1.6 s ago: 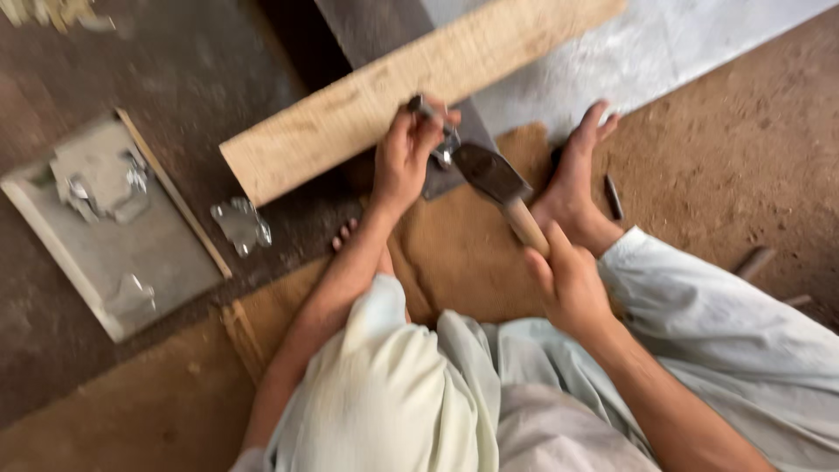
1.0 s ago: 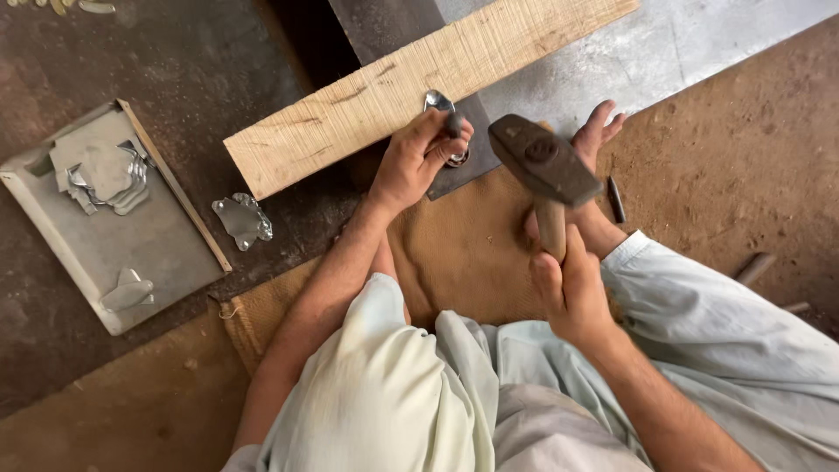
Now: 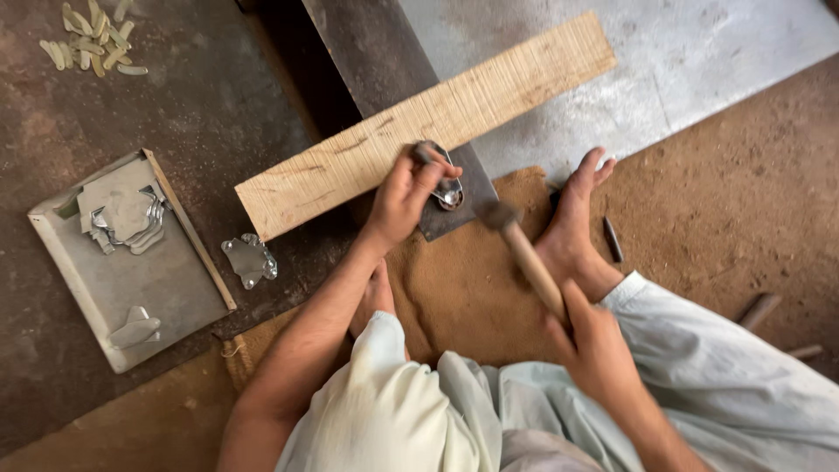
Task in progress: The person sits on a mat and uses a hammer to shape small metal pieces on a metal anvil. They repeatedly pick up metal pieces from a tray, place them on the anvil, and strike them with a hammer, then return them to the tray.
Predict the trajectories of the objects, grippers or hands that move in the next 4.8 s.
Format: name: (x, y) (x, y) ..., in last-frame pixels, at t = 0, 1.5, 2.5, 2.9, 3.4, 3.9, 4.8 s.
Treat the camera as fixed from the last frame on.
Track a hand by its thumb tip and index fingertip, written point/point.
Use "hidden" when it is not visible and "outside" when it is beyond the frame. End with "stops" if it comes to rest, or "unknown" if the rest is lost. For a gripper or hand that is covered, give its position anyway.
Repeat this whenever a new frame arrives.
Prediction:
wooden-handled hammer: (527, 257) (463, 341) stops
steel punch: (429, 157) hidden (259, 280) (333, 270) (353, 270) (379, 269) (392, 254)
stack of oval metal plates: (135, 330) (82, 320) (280, 275) (361, 274) (377, 273) (408, 285) (405, 266)
left hand: (445, 176)/(441, 170) (126, 289)/(90, 300) (284, 266)/(280, 276) (371, 281)/(368, 256) (379, 277)/(382, 254) (404, 278)/(410, 263) (423, 258)/(412, 239)
right hand: (543, 312)/(557, 307) (426, 239)/(430, 235) (321, 302)/(305, 256) (384, 306)/(376, 284) (394, 303)/(384, 277) (420, 300)/(411, 281) (449, 285)/(443, 266)

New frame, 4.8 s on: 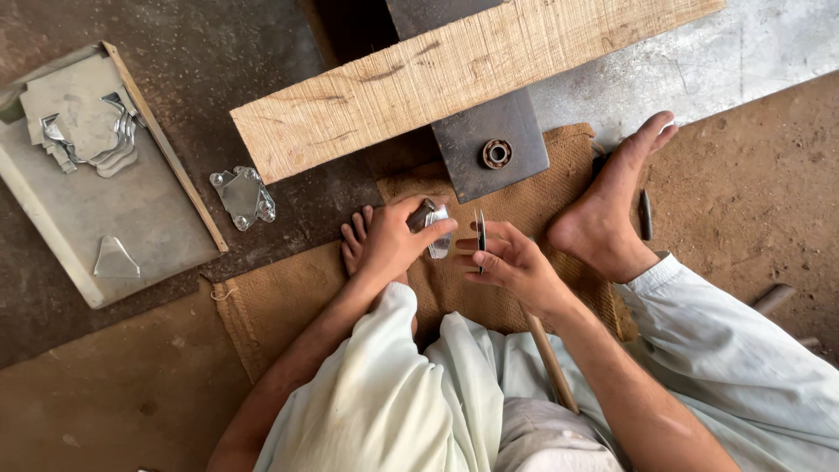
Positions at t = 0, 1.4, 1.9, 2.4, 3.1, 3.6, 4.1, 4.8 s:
steel punch: (421, 215) (402, 228) (387, 225) (409, 231) (437, 238) (432, 234) (410, 228) (427, 231)
shiny oval metal plate: (481, 240) (444, 248) (503, 246) (497, 246) (467, 219) (462, 219) (503, 240) (489, 251)
left hand: (456, 223)/(443, 200) (438, 243)/(437, 208) (418, 227)/(394, 209) (452, 230)/(428, 209) (434, 237)/(435, 210) (440, 243)/(437, 214) (438, 239)/(412, 218) (466, 258)/(458, 211)
right hand: (481, 255)/(473, 231) (452, 273)/(443, 231) (497, 266)/(497, 234) (491, 268)/(496, 240) (454, 232)/(464, 208) (448, 230)/(464, 210) (474, 250)/(489, 240) (470, 272)/(460, 231)

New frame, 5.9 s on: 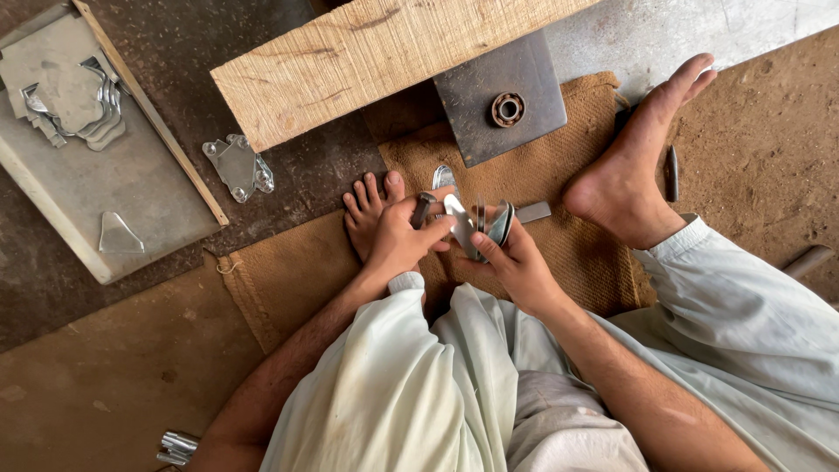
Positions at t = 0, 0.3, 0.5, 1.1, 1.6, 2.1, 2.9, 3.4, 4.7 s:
steel punch: (422, 208) (427, 183) (420, 195) (437, 206) (432, 210) (430, 211) (434, 119) (442, 77) (465, 60)
stack of oval metal plates: (454, 212) (448, 199) stops
shiny oval metal plate: (499, 227) (507, 219) (507, 220) (483, 226) (481, 232) (478, 226) (532, 109) (541, 41) (572, 53)
left hand: (442, 221)/(429, 181) (446, 180)/(438, 155) (448, 200)/(445, 186) (468, 221)/(466, 188) (467, 240)/(471, 205) (467, 243)/(469, 203) (482, 120)/(475, 113) (484, 69)/(470, 68) (503, 47)/(497, 52)
right hand: (481, 236)/(476, 216) (490, 234)/(491, 218) (488, 236)/(486, 216) (468, 240)/(472, 220) (471, 257)/(479, 206) (469, 258)/(477, 208) (527, 140)/(520, 118) (516, 88)/(521, 70) (519, 97)/(530, 76)

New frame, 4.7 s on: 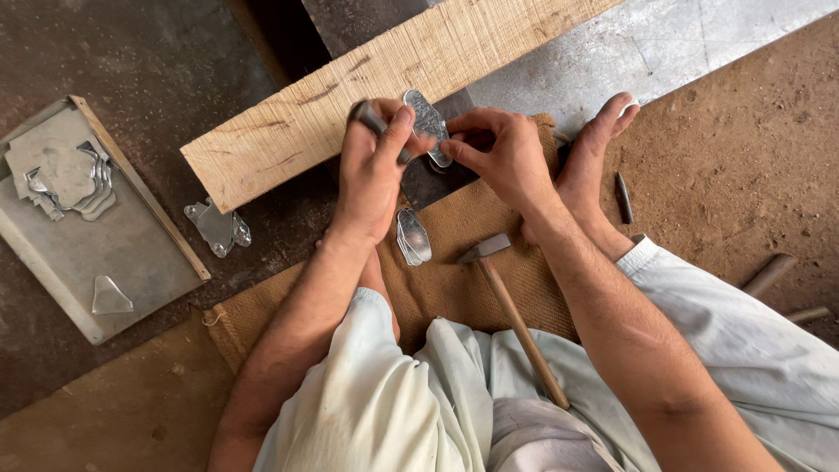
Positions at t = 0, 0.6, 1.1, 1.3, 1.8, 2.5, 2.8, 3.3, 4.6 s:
wooden-handled hammer: (511, 312) (497, 293) (665, 345) (544, 191) (575, 189) (540, 188) (507, 194) (533, 252) (513, 234)
steel punch: (379, 127) (434, 137) (441, 156) (422, 140) (416, 134) (429, 141) (437, 150) (411, 121) (416, 125)
shiny oval metal plate: (427, 127) (405, 146) stops
left hand: (408, 114)/(408, 117) (447, 157)/(453, 138) (457, 169)/(457, 145) (446, 157)/(445, 136) (448, 153)/(447, 136) (451, 169)/(453, 144) (457, 166)/(457, 134) (420, 123)/(429, 105) (430, 128)/(436, 110)
right hand: (444, 150)/(453, 130) (489, 309)/(506, 281) (532, 357)/(523, 350) (562, 239)/(550, 260) (570, 284)/(560, 291) (550, 270)/(549, 267) (535, 275)/(546, 266) (516, 269)/(534, 272) (519, 275)/(536, 276)

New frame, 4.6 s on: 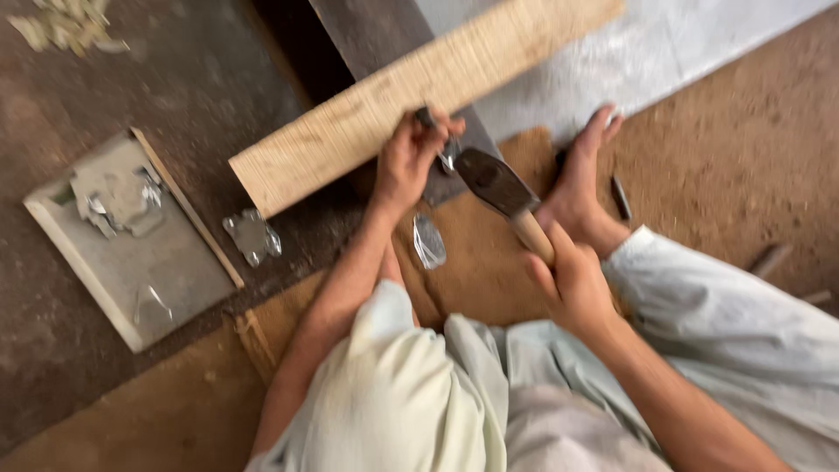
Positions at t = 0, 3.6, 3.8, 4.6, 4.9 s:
wooden-handled hammer: (519, 216) hidden hidden (508, 245) (508, 245)
steel punch: (431, 126) hidden (411, 189) (400, 137) (405, 130)
shiny oval metal plate: (447, 153) hidden hidden (441, 121) (448, 114)

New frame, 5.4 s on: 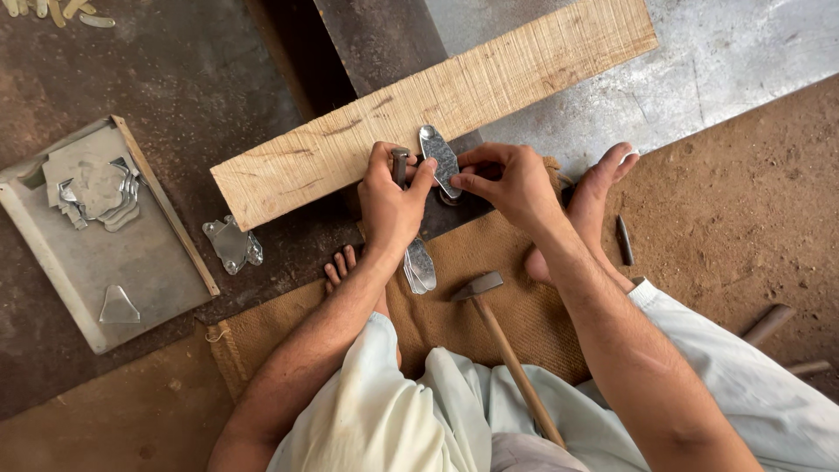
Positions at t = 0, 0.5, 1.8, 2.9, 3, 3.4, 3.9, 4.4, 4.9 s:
wooden-handled hammer: (502, 347) (502, 347) (502, 347) (512, 258) (539, 242) (525, 231) (584, 241) (617, 342) (493, 248)
steel punch: (400, 167) (405, 168) (446, 173) (444, 202) (438, 177) (443, 194) (430, 176) (439, 179) (418, 156)
shiny oval metal plate: (439, 161) (441, 164) (420, 191) stops
left hand: (431, 160)/(407, 162) (432, 160)/(409, 161) (460, 194)/(464, 172) (471, 207)/(469, 180) (462, 195)/(461, 177) (466, 208)/(458, 182) (456, 193)/(454, 176) (457, 201)/(453, 182) (424, 168)/(433, 151)
right hand: (452, 181)/(458, 164) (452, 183)/(460, 166) (481, 316)/(509, 276) (539, 322)/(541, 324) (571, 335)/(565, 338) (551, 313)/(544, 316) (584, 336)/(568, 321) (542, 342)/(555, 337) (516, 317)/(531, 323)

